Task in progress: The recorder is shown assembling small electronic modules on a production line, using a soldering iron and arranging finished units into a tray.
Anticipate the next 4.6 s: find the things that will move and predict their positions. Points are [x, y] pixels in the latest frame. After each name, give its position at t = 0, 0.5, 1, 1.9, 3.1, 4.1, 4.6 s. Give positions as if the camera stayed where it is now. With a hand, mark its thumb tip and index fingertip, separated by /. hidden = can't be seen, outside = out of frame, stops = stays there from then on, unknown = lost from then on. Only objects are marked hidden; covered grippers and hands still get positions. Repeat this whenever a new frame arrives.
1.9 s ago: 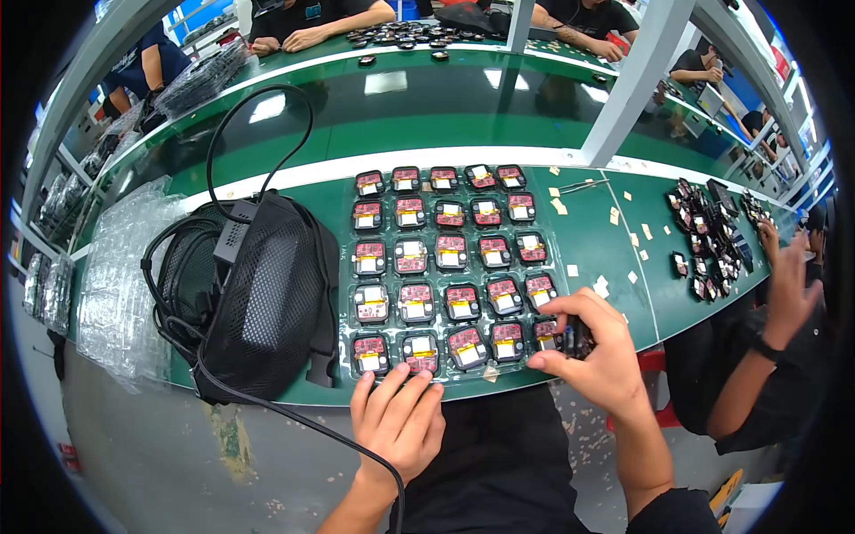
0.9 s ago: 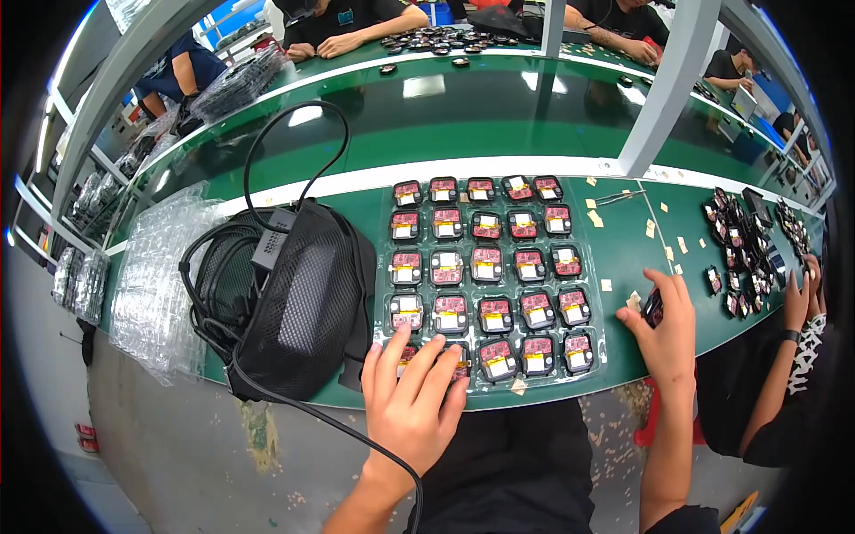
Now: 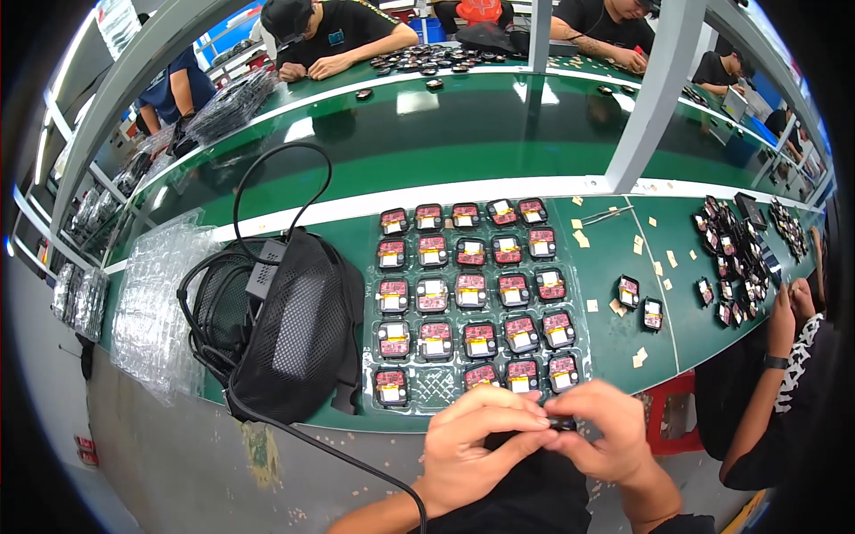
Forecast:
black module with red circuit board: [558, 423] [628, 341] stops
black module with red circuit board: [436, 339] [436, 341] [427, 332] [544, 479] [550, 463] [646, 383] [678, 345]
black module with red circuit board: [393, 339] [396, 336] [400, 334] [566, 473] hidden hidden hidden
black module with red circuit board: [432, 295] [432, 295] [432, 295] [432, 295] [458, 370] [654, 357] [709, 345]
black module with red circuit board: [393, 295] [393, 295] [393, 295] hidden hidden hidden [701, 344]
left hand: [547, 432]/[542, 413] [435, 350]/[423, 320] [411, 339]/[409, 324] [451, 320]/[442, 284] [468, 333]/[459, 333] [640, 428]/[664, 415] [702, 473]/[739, 443]
right hand: [540, 447]/[561, 394] [627, 343]/[638, 327] [632, 364]/[655, 343] [568, 434]/[540, 466] [569, 419]/[546, 446] [648, 415]/[645, 414] [720, 323]/[706, 320]

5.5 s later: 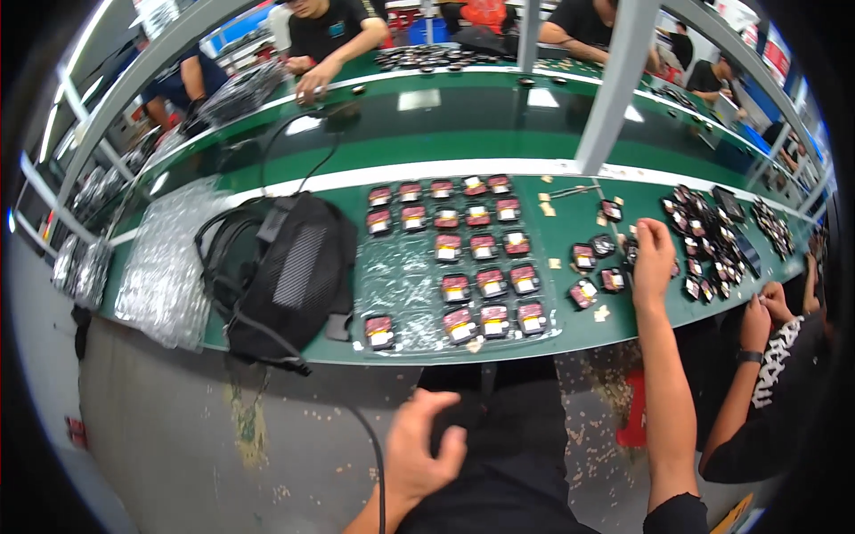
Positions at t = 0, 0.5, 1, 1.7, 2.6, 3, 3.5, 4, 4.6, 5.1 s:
black module with red circuit board: [583, 294] [583, 294] [583, 294] [583, 294] [583, 294] [583, 294] [583, 294] [583, 294] [577, 292] [573, 308]
black module with red circuit board: [379, 332] [379, 332] [379, 332] [374, 328] [381, 321] [391, 306] [426, 293] [403, 254] [401, 260] [413, 251]
metal tweezers: [572, 191] [572, 191] [572, 191] [572, 191] [572, 191] [572, 191] [572, 191] [563, 190] [591, 272] [599, 306]
left hand: [454, 428]/[449, 396] [400, 381]/[389, 355] [381, 351]/[352, 332] [375, 356]/[353, 326] [386, 349]/[369, 309] [392, 333]/[380, 294] [427, 324]/[415, 272] [409, 273]/[389, 237] [411, 279]/[388, 252] [501, 318]/[495, 295]
right hand: [641, 223]/[636, 223] [634, 221]/[629, 221] [625, 227]/[622, 227] [625, 238]/[623, 237] [624, 241]/[622, 240] [625, 241]/[623, 240] [630, 242]/[628, 240] [589, 211]/[576, 192] [581, 292]/[594, 272] [560, 335]/[583, 300]

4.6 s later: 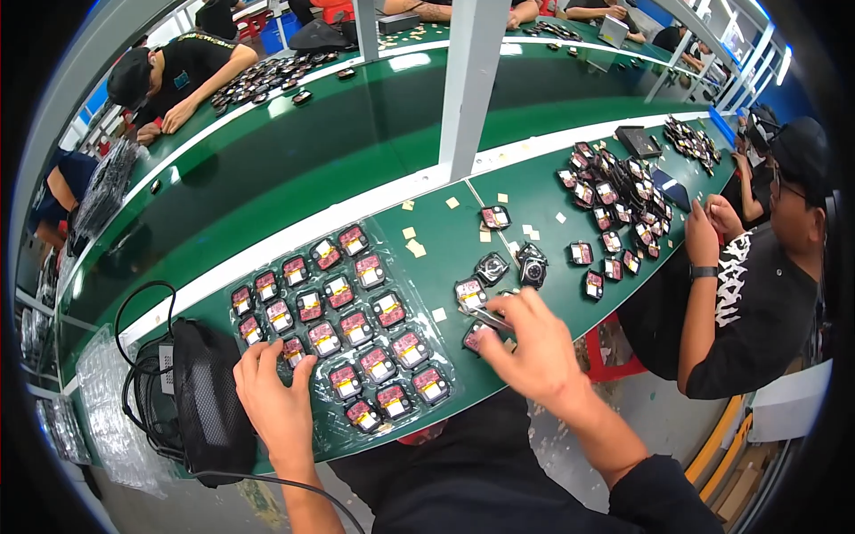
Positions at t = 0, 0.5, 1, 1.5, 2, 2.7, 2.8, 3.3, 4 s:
black module with red circuit board: [513, 303] [513, 303] [513, 303] [513, 303] [513, 303] [513, 303] [513, 303] [513, 303] [495, 360]
black module with red circuit board: [478, 339] [478, 360] [441, 412] [436, 408] [436, 413] [439, 410] [437, 410] [350, 415] [267, 371]
metal tweezers: [489, 318] [505, 356] [482, 415] [451, 398] [451, 401] [452, 400] [451, 401] [530, 296] hidden
left hand: [310, 365]/[279, 347] [398, 413]/[385, 388] [438, 440]/[427, 384] [444, 433]/[418, 387] [447, 436]/[419, 393] [450, 433]/[418, 392] [451, 433]/[418, 393] [373, 431]/[319, 398] [266, 369]/[252, 355]
right hand: [486, 332]/[495, 305] [472, 388]/[489, 344] [466, 447]/[466, 396] [468, 406]/[466, 391] [465, 408]/[465, 397] [466, 409]/[466, 398] [468, 409]/[467, 398] [502, 336]/[512, 311] [476, 386]/[501, 350]

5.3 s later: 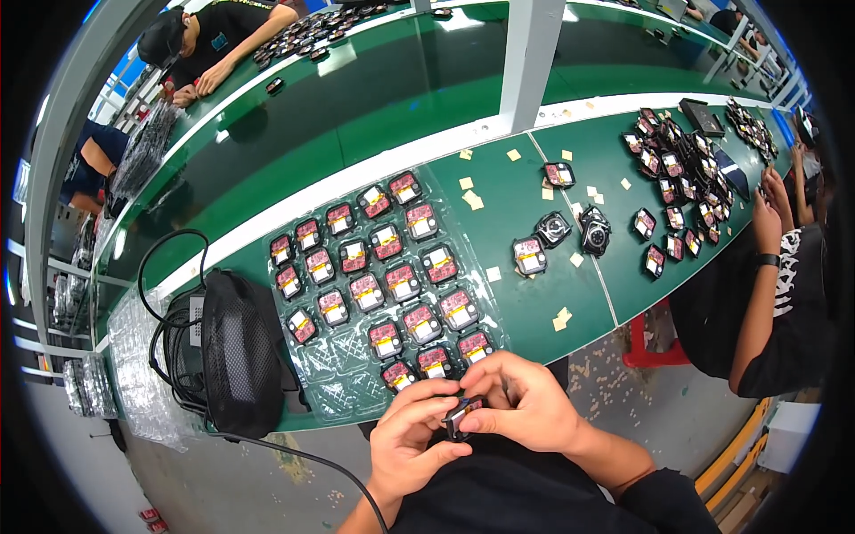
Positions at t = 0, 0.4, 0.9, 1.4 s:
black module with red circuit board: [464, 418] [430, 408] [407, 409] [314, 364]
metal tweezers: hidden [463, 395] [512, 370] [538, 286]
left hand: [469, 457]/[449, 390] [423, 439]/[407, 386] [404, 429]/[384, 379] [301, 360]/[291, 348]
right hand: [462, 422]/[462, 383] [464, 408]/[466, 381] [491, 371]/[499, 352] [524, 298]/[541, 271]

